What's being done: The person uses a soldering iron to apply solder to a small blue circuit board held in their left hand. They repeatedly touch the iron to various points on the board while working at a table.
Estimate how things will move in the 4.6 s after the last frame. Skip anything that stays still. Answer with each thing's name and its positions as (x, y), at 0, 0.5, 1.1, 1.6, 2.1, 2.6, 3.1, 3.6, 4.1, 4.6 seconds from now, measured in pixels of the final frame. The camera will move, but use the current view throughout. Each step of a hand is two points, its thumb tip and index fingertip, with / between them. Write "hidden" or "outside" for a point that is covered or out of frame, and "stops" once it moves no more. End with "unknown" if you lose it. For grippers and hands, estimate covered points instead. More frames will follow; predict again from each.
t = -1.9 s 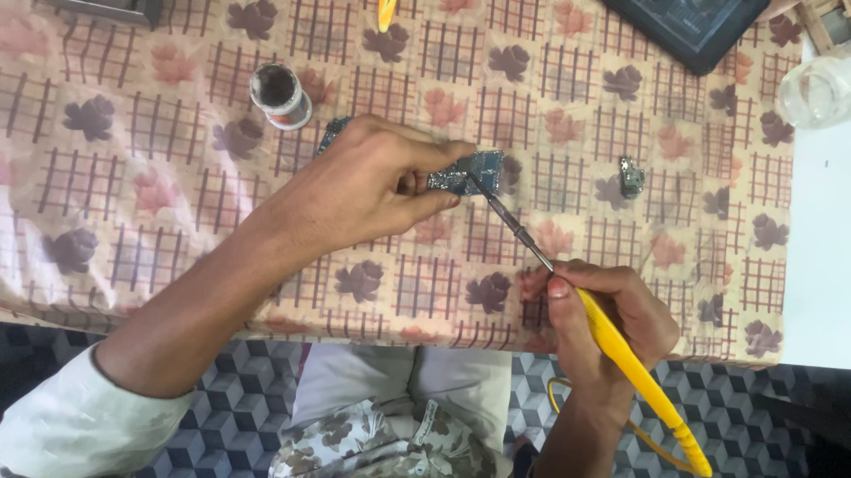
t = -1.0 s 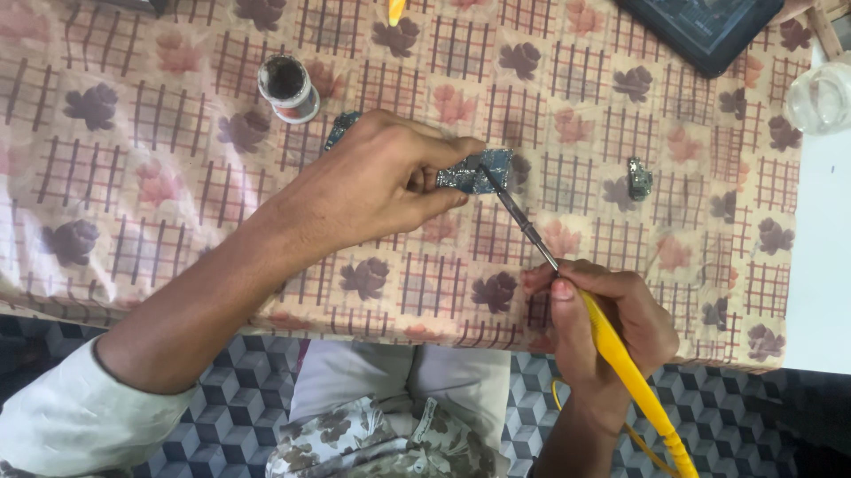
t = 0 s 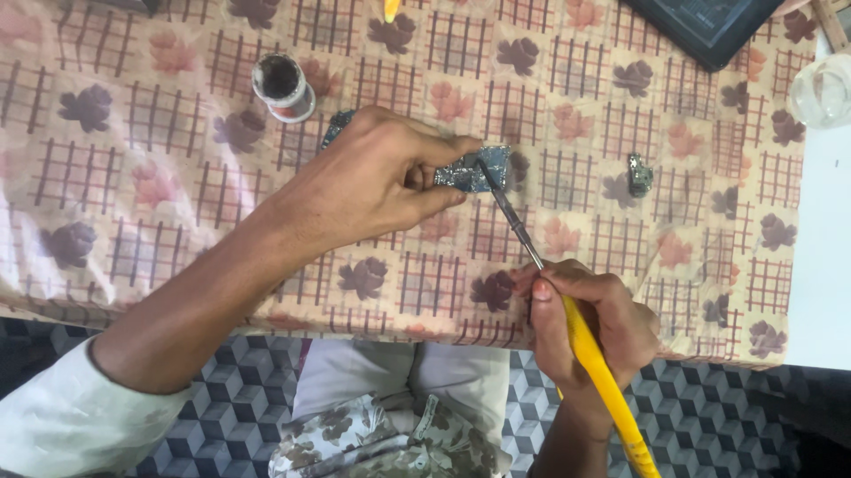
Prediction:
yellow soldering iron: (577, 324) (586, 326) (581, 315) (628, 321) (644, 314) (650, 309) (656, 305) (633, 307) (644, 304) (641, 313)
small dark blue circuit board: (473, 170) (477, 174) (484, 187) (493, 163) (466, 125) (475, 190) (479, 184) (484, 189) stops
left hand: (449, 193)/(463, 167) (459, 198)/(469, 176) (455, 208)/(483, 177) (468, 175)/(451, 194) (436, 144)/(465, 96) (437, 211)/(475, 167) (440, 208)/(473, 163) (446, 213)/(486, 160) (447, 214)/(482, 171) (442, 219)/(474, 178)
right hand: (543, 281)/(553, 281) (557, 276)/(565, 284) (553, 266)/(563, 263) (600, 272)/(599, 272) (617, 277)/(617, 266) (663, 282)/(632, 288) (642, 296)/(637, 286) (602, 289)/(604, 287) (608, 281)/(614, 285) (604, 288)/(609, 294)

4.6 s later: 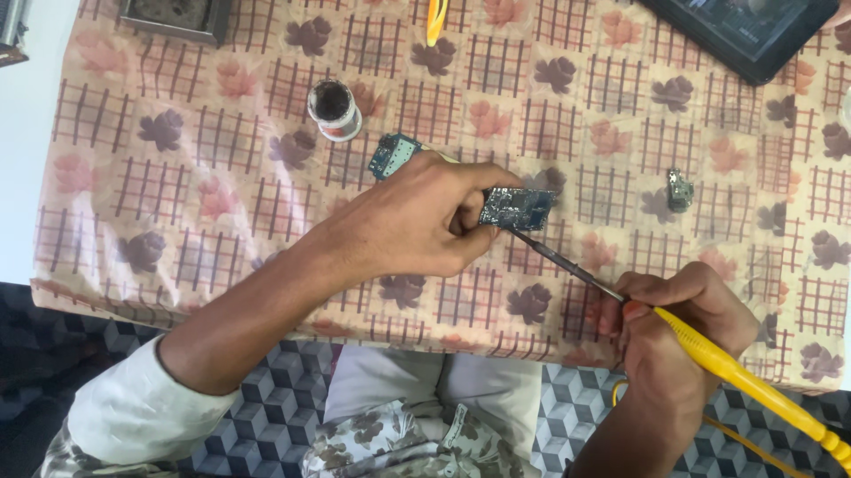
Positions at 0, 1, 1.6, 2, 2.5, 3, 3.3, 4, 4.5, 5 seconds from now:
yellow soldering iron: (679, 329) (654, 339) (658, 341) (646, 338) (643, 345) (645, 341) (642, 339) (711, 351) (707, 339) (706, 355)
small dark blue circuit board: (516, 208) (515, 210) (519, 214) (514, 215) (514, 216) (514, 217) (516, 217) (519, 213) (490, 218) (502, 222)
left hand: (477, 232)/(508, 193) (486, 195)/(493, 209) (491, 198)/(486, 223) (482, 199)/(479, 228) (479, 200)/(478, 227) (482, 198)/(490, 218) (484, 200)/(484, 224) (494, 205)/(495, 211) (473, 237)/(476, 209) (488, 253)/(490, 188)
right hand: (640, 303)/(646, 309) (615, 309)/(625, 315) (618, 307)/(625, 312) (611, 309)/(624, 312) (606, 313)/(615, 314) (607, 309)/(619, 316) (605, 310)/(614, 312) (684, 319)/(684, 320) (673, 301)/(681, 287) (676, 332)/(666, 313)

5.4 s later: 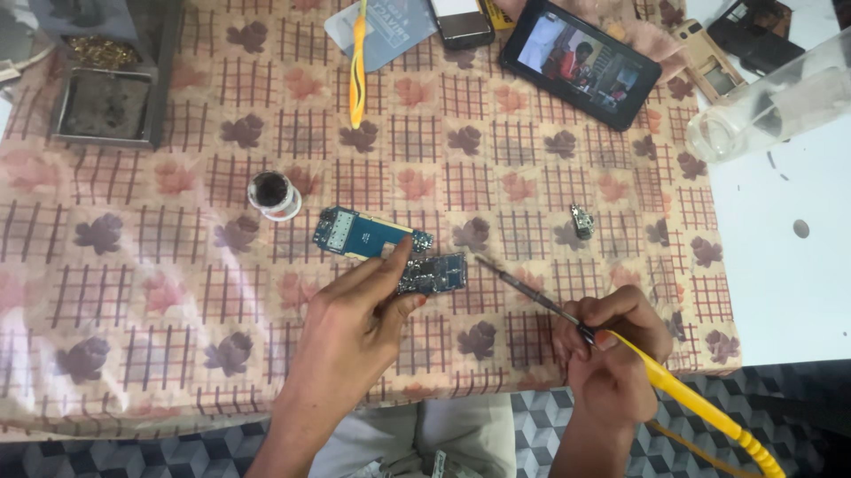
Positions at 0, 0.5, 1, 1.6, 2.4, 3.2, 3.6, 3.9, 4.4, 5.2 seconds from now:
yellow soldering iron: (636, 356) (604, 341) (605, 349) (595, 352) (591, 349) (600, 353) (596, 352) (591, 350) stops
left hand: (412, 300)/(410, 239) (384, 297)/(402, 234) (412, 293)/(402, 242) (416, 298)/(406, 242) (414, 296)/(406, 247) (414, 296)/(406, 249) (405, 298)/(409, 250) stops
right hand: (611, 342)/(597, 331) (581, 329)/(579, 316) (571, 325)/(571, 323) (571, 345)/(571, 327) (560, 332)/(572, 327) (555, 328)/(573, 334) (556, 323)/(574, 332) (554, 325)/(569, 334) (554, 326)/(567, 330) (552, 331)/(565, 328)

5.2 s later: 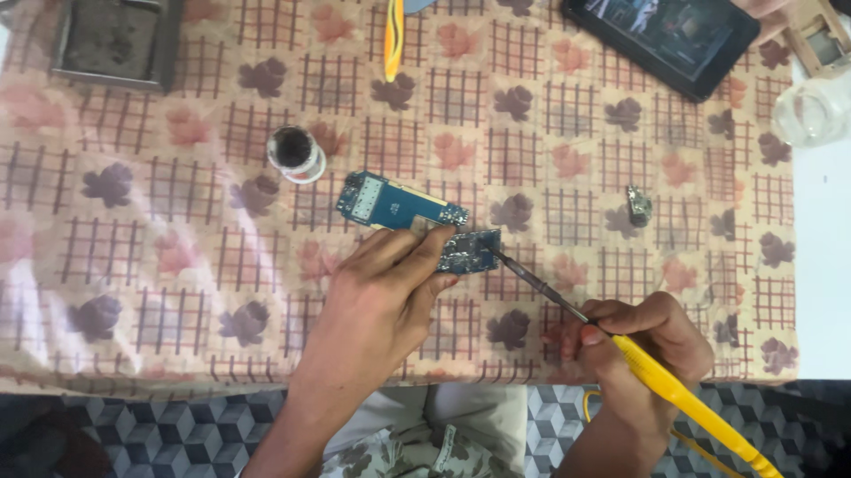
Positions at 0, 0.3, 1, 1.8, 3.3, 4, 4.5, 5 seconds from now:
yellow soldering iron: (634, 356) (627, 360) (640, 362) (644, 364) (656, 383) (669, 401) (634, 339) (632, 357)
small dark blue circuit board: (468, 251) (468, 251) (470, 251) (469, 252) (476, 269) (500, 299) (467, 241) (470, 249)
left hand: (436, 278)/(448, 228) (439, 279)/(446, 231) (434, 279)/(447, 228) (442, 279)/(451, 232) (451, 292)/(458, 238) (485, 330)/(486, 263) (455, 264)/(459, 210) (448, 272)/(454, 216)
right hand: (594, 330)/(611, 329) (593, 328)/(607, 335) (623, 343)/(613, 332) (619, 333)/(609, 332) (616, 338)/(606, 329) (635, 354)/(628, 352) (598, 297)/(588, 299) (606, 314)/(591, 301)

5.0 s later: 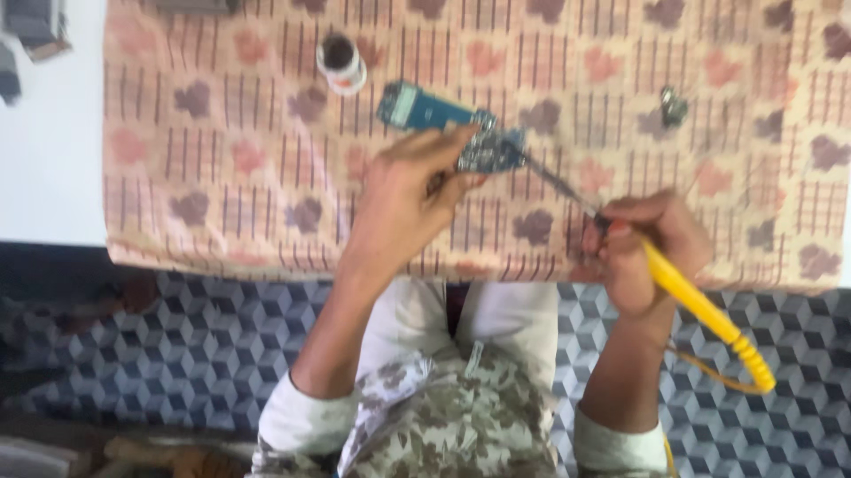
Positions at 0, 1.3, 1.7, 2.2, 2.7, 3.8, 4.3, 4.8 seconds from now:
yellow soldering iron: (652, 258) (651, 249) (654, 243) (753, 53) outside outside (749, 226) (695, 240)
small dark blue circuit board: (491, 151) (501, 131) (499, 133) (492, 135) (496, 142) (500, 136) (493, 134) (499, 131)
left hand: (471, 175)/(476, 120) (477, 160)/(479, 111) (475, 160)/(479, 105) (474, 161)/(470, 108) (474, 167)/(475, 114) (478, 165)/(477, 108) (477, 160)/(471, 100) (479, 163)/(480, 103)
right hand: (624, 212)/(615, 209) (618, 211)/(615, 210) (612, 205)/(619, 191) (723, 29)/(749, 7) outside outside (814, 231)/(709, 161) (770, 222)/(671, 210)

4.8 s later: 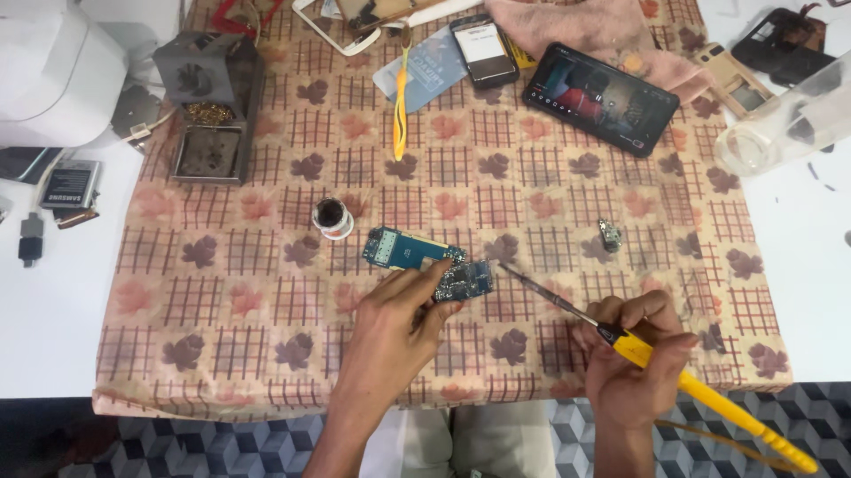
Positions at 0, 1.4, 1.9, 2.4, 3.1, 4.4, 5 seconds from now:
yellow soldering iron: (652, 361) (642, 361) (636, 351) (625, 356) (614, 369) (615, 372) (639, 196)
left hand: (451, 308)/(446, 260) (446, 305)/(442, 257) (439, 299)/(440, 252) (439, 300)/(444, 252) (433, 303)/(449, 260) (447, 305)/(443, 261) (449, 310)/(444, 266)
right hand: (705, 342)/(625, 334) (625, 344)/(598, 331) (620, 346)/(598, 333) (593, 343)/(589, 331) (577, 347)/(581, 339) (572, 348)/(578, 333) (605, 192)/(619, 177)

